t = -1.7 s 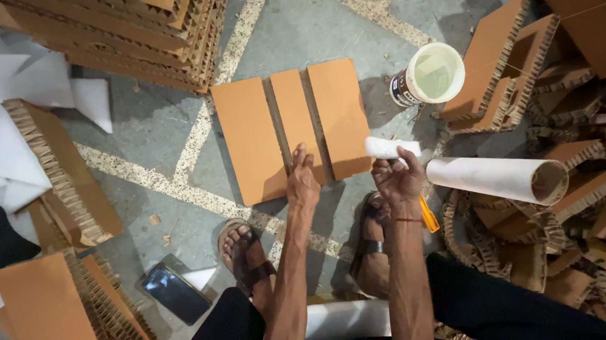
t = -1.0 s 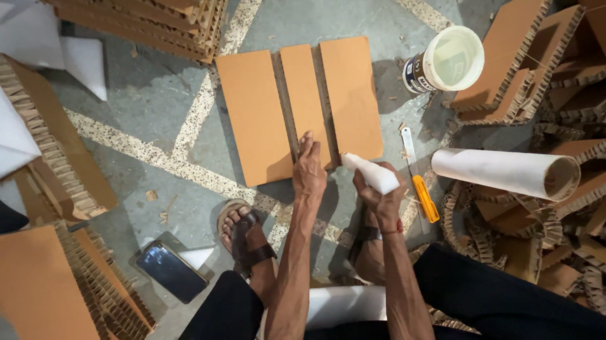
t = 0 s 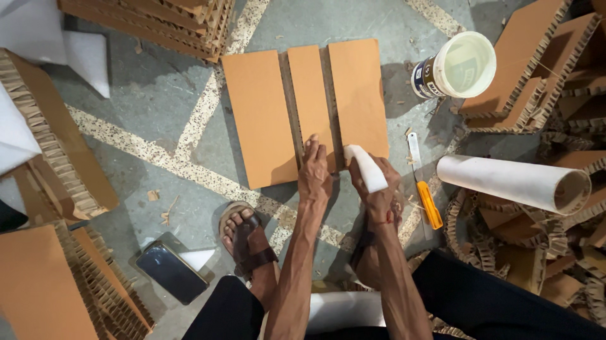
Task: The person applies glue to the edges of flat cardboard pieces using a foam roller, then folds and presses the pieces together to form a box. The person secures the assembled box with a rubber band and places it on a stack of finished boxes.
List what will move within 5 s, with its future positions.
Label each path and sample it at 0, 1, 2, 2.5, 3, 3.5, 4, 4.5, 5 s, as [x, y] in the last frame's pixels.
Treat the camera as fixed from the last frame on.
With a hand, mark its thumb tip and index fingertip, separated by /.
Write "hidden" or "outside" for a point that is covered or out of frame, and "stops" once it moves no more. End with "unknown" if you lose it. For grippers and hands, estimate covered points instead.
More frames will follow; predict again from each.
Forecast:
white foam glue applicator strip: [365, 168] [354, 79] [348, 17] [353, 43] [365, 118] [379, 124] [354, 26] [366, 119] [375, 37]
right hand: [353, 161]/[359, 151] [341, 81]/[352, 67] [341, 23]/[362, 20] [352, 52]/[369, 48] [357, 132]/[372, 134] [362, 141]/[373, 130] [334, 39]/[347, 36] [352, 131]/[364, 123] [355, 48]/[365, 46]

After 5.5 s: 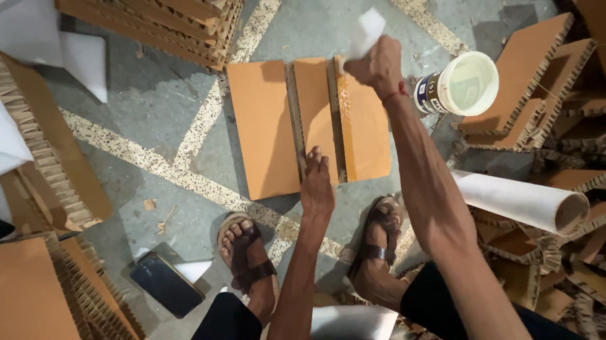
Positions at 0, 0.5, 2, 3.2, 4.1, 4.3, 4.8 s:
white foam glue applicator strip: [365, 34] [368, 127] [389, 128] [375, 130] [372, 151] [368, 169] [490, 135]
right hand: [352, 58]/[362, 59] [359, 144]/[375, 143] [366, 142]/[376, 138] [358, 135]/[368, 136] [355, 156]/[366, 149] [358, 183]/[368, 180] [453, 129]/[467, 125]

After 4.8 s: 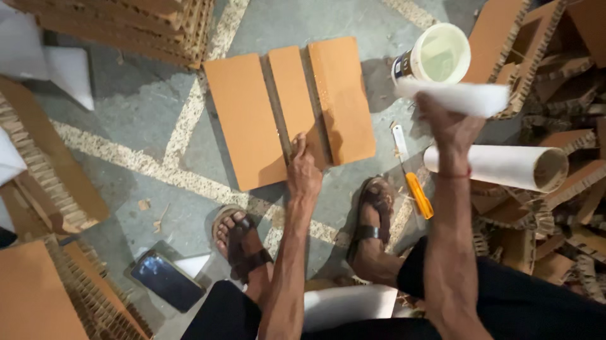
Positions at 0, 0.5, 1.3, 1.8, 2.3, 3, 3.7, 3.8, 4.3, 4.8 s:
grooved three-panel cardboard piece: [294, 111] [296, 113] [304, 106] [308, 103] [309, 101] [308, 95] stops
white foam glue applicator strip: [454, 96] [460, 45] [503, 51] [466, 68] [363, 130] [335, 177] [328, 174] [328, 171] [308, 140] [285, 98]
left hand: [310, 163]/[310, 143] [241, 155]/[221, 145] [264, 158]/[228, 139] [270, 160]/[248, 147] [294, 170]/[270, 141] [296, 166]/[268, 134] stops
right hand: [421, 96]/[434, 91] [449, 61]/[451, 57] [499, 45]/[493, 56] [469, 61]/[459, 71] [352, 133]/[352, 128] [320, 176]/[332, 171] [314, 169]/[320, 164] [314, 165]/[319, 160] [293, 137]/[299, 131] [268, 96]/[277, 90]

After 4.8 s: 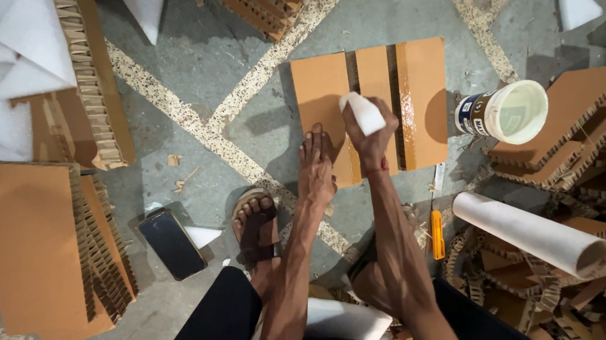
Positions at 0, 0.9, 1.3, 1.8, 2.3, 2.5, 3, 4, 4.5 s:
white foam glue applicator strip: [363, 112] [375, 39] [364, 39] [362, 73] [392, 38] [375, 24] [373, 110] [361, 46] [379, 144]
right hand: [346, 104]/[358, 101] [387, 36]/[382, 31] [346, 44]/[358, 42] [347, 99]/[363, 92] [369, 59]/[375, 47] [357, 37]/[374, 33] [365, 131]/[379, 130] [350, 69]/[363, 60] [364, 165]/[375, 153]

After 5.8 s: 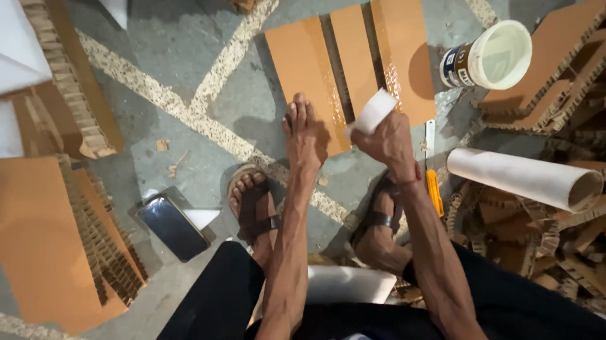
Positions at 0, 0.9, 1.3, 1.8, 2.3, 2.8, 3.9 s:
white foam glue applicator strip: [372, 114] [372, 103] [351, 70] [379, 100] outside [362, 91] [373, 128]
right hand: [354, 129]/[361, 123] [353, 117]/[365, 109] [331, 82]/[345, 80] [353, 113]/[361, 108] [312, 5]/[322, 5] [342, 107]/[355, 100] [352, 146]/[361, 141]

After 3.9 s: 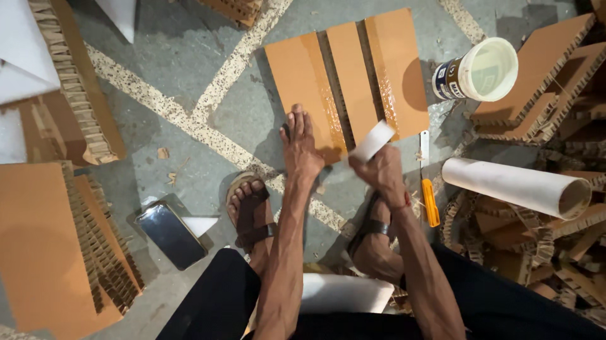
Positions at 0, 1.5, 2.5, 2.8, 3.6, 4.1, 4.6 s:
grooved three-panel cardboard piece: [351, 88] [351, 88] [348, 92] [346, 91] [338, 93] [329, 107] [329, 103]
white foam glue applicator strip: [371, 143] [338, 34] [475, 134] [464, 129] [456, 135] stops
left hand: [321, 154]/[303, 114] [313, 151]/[302, 110] [311, 157]/[271, 131] [304, 150]/[276, 136] [292, 148]/[272, 142] [291, 133]/[271, 111] [301, 129]/[273, 94]
right hand: [352, 159]/[360, 155] [323, 58]/[334, 56] [469, 135]/[465, 127] [460, 128]/[454, 121] [400, 116]/[413, 111] [373, 134]/[384, 127] [361, 133]/[395, 92]

